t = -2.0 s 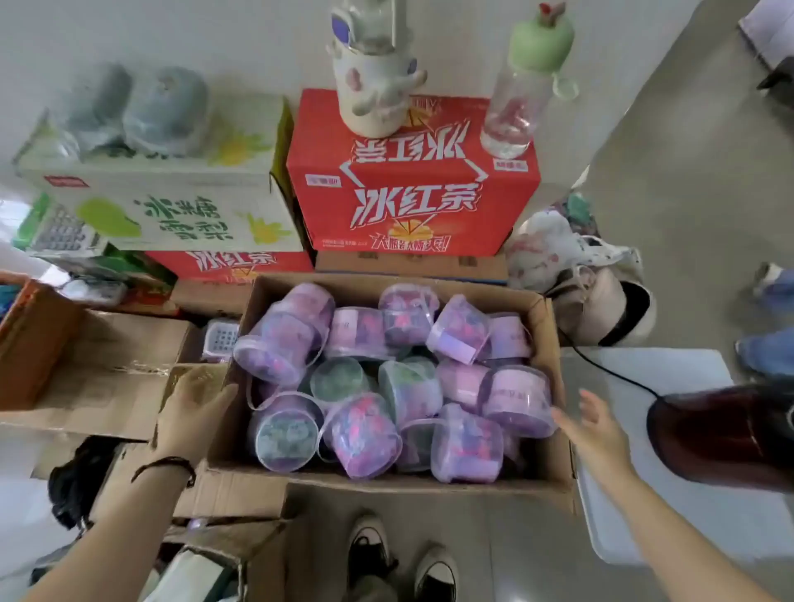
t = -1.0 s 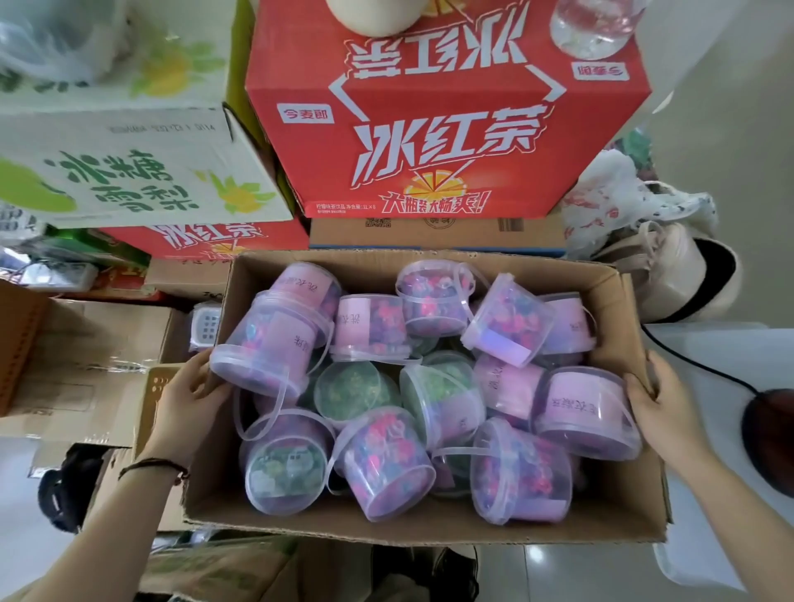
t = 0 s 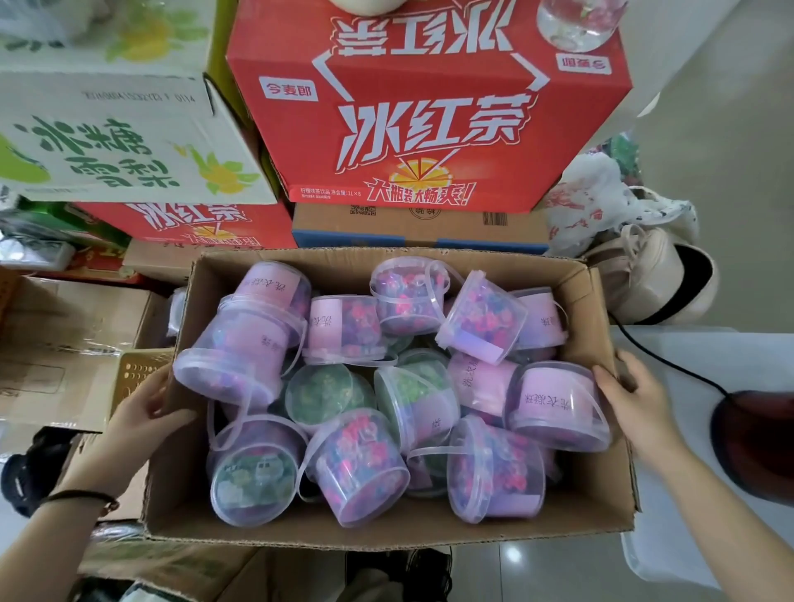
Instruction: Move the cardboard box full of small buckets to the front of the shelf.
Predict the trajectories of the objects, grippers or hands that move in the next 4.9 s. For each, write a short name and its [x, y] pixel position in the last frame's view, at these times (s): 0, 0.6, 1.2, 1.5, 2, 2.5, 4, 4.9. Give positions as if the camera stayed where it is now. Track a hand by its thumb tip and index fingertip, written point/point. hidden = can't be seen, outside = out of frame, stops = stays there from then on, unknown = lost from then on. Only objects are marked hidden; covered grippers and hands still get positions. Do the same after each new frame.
open cardboard box: [392, 397] [402, 423] [483, 586] outside outside hidden hidden hidden
left hand: [194, 417]/[191, 372] [165, 430]/[164, 394] [3, 585]/[4, 565] outside outside unknown
right hand: [596, 366]/[606, 349] [616, 389]/[630, 368] outside outside outside unknown

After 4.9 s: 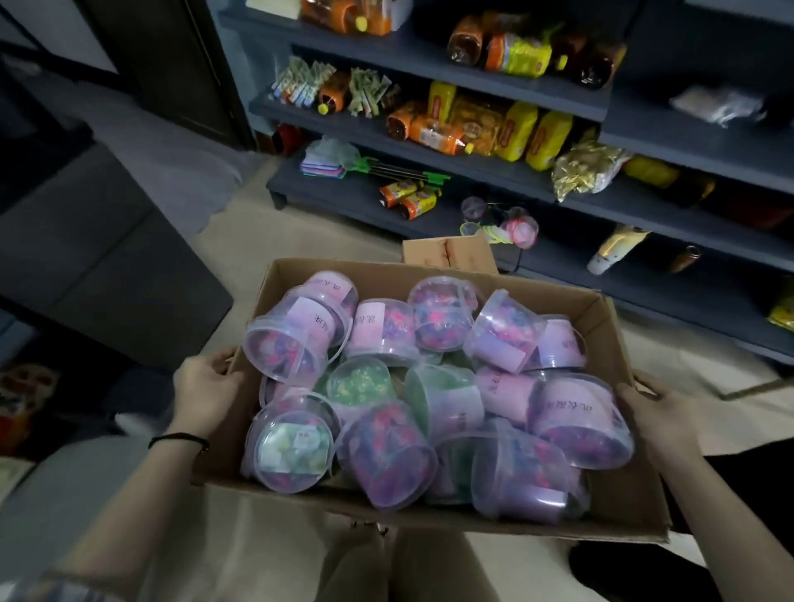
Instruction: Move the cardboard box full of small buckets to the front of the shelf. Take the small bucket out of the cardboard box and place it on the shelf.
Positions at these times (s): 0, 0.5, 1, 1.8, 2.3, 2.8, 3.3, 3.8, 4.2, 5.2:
open cardboard box: [434, 397] [446, 248] [456, 221] [465, 230] [463, 236] [469, 220] stops
small bucket of pink pods: [293, 338] [293, 338] [293, 338] [293, 338] [293, 338] [293, 338] [439, 164] [466, 184] [460, 195] [460, 110]
small bucket of pink pods: [502, 331] [502, 331] [502, 331] [502, 331] [502, 331] [502, 331] [504, 191] [496, 186] [495, 189] [493, 128]
left hand: [253, 356]/[239, 380] [333, 206]/[312, 222] [375, 185]/[371, 191] [394, 203]/[397, 198] [383, 213]/[382, 202] [409, 183]/[398, 180] [435, 197]/[422, 175] [465, 212]/[471, 199] [457, 210]/[431, 225] [467, 135]/[439, 144]
right hand: [617, 382]/[618, 379] [578, 267]/[586, 268] [558, 245]/[568, 250] [552, 259]/[559, 260] [551, 262]/[550, 266] [531, 235]/[548, 230] [493, 227]/[519, 204] [480, 211]/[513, 209] [477, 211]/[509, 213] [478, 160]/[511, 160]

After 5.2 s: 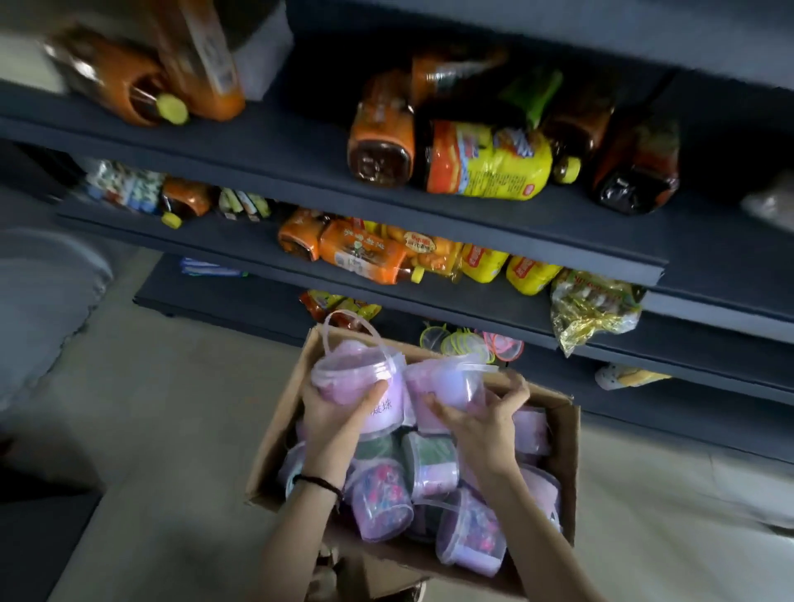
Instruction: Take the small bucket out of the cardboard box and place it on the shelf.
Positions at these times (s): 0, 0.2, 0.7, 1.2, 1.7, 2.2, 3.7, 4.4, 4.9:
small bucket of pink pods: [362, 387] [297, 318] outside outside outside outside outside stops
small bucket of pink pods: [447, 392] [413, 320] outside outside outside outside outside stops
left hand: [393, 378]/[344, 361] [325, 305]/[288, 288] outside outside outside outside outside [323, 285]/[333, 260] [360, 349]/[343, 322]
right hand: [425, 399]/[489, 372] [379, 327]/[453, 289] outside outside outside outside outside [376, 323]/[420, 322] [371, 369]/[414, 364]

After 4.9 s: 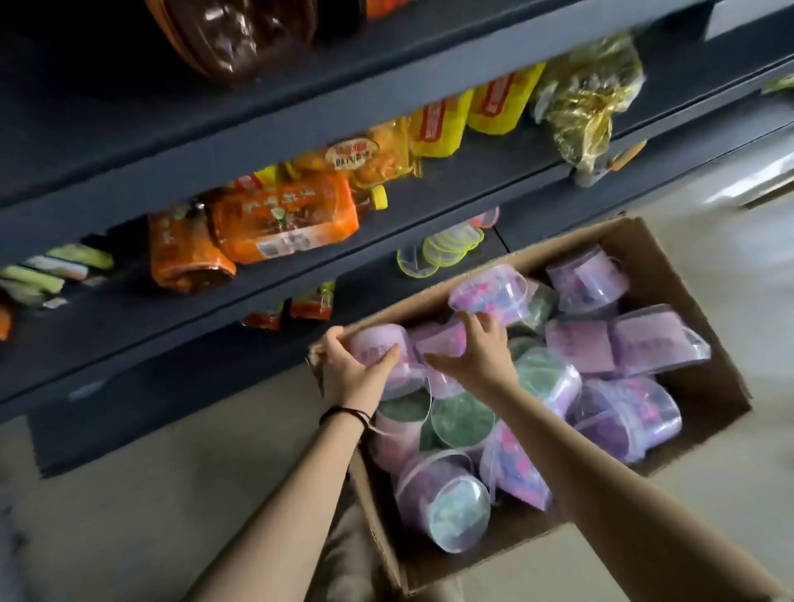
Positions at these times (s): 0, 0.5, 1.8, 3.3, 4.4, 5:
small bucket of pink pods: [382, 357] [391, 378] [440, 369] hidden hidden hidden
small bucket of pink pods: [442, 353] [459, 361] [516, 357] hidden hidden hidden
left hand: [396, 347]/[346, 331] [409, 381]/[355, 339] [455, 378]/[402, 333] unknown
right hand: [422, 357]/[456, 312] [448, 392]/[483, 336] [538, 342]/[539, 298] unknown

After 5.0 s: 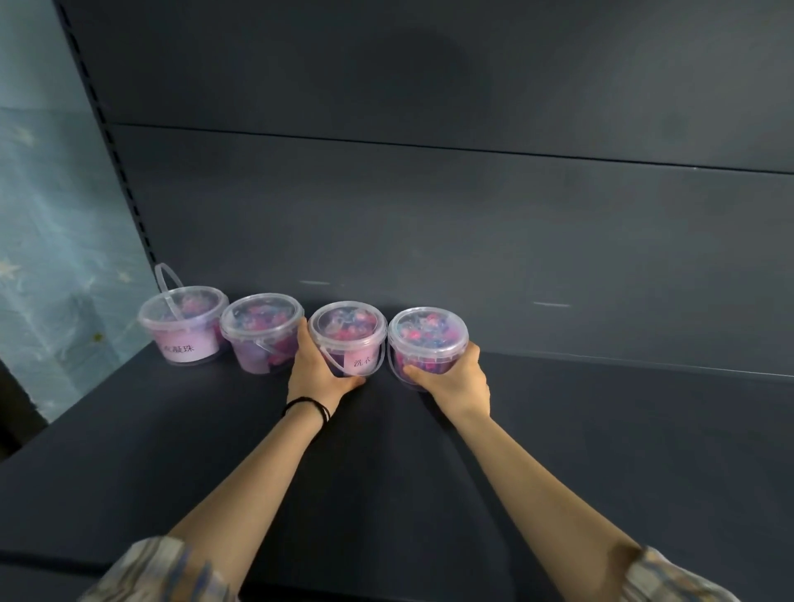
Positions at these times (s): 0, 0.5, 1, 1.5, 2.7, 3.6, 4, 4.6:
left hand: [368, 380]/[303, 316] [379, 460]/[349, 425] outside outside outside outside outside outside
right hand: [405, 367]/[454, 347] [463, 468]/[507, 425] outside outside outside outside outside outside

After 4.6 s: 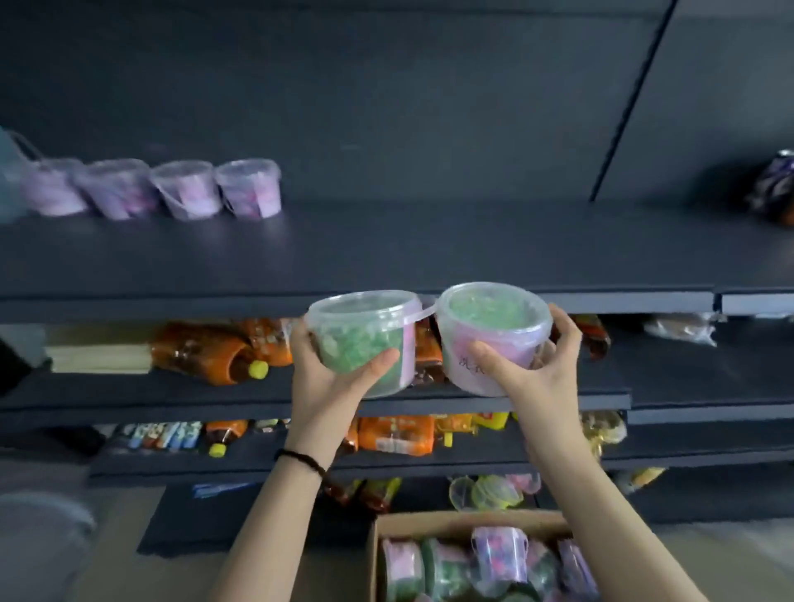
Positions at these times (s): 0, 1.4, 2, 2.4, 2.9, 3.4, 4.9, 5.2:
small bucket of green pods: [365, 341] [318, 183] stops
small bucket of green pods: [493, 336] [379, 183] stops
small bucket of pink pods: [499, 554] [499, 554] [499, 554] [499, 554] [499, 554] [499, 554] [494, 455] [495, 375]
small bucket of pink pods: [562, 598] [562, 598] [562, 598] [562, 598] [562, 598] [562, 598] [590, 457] [610, 372]
left hand: [398, 361]/[334, 310] [333, 196]/[296, 178] [315, 198]/[285, 182] [332, 245]/[315, 220] [458, 430]/[445, 403] [506, 551]/[466, 532] [521, 477]/[456, 420] [541, 408]/[429, 334]
right hand: [473, 354]/[539, 301] [351, 183]/[400, 165] [367, 188]/[408, 178] [398, 236]/[426, 218] [524, 439]/[546, 417] [555, 589]/[563, 557] [581, 466]/[610, 425] [605, 382]/[627, 328]

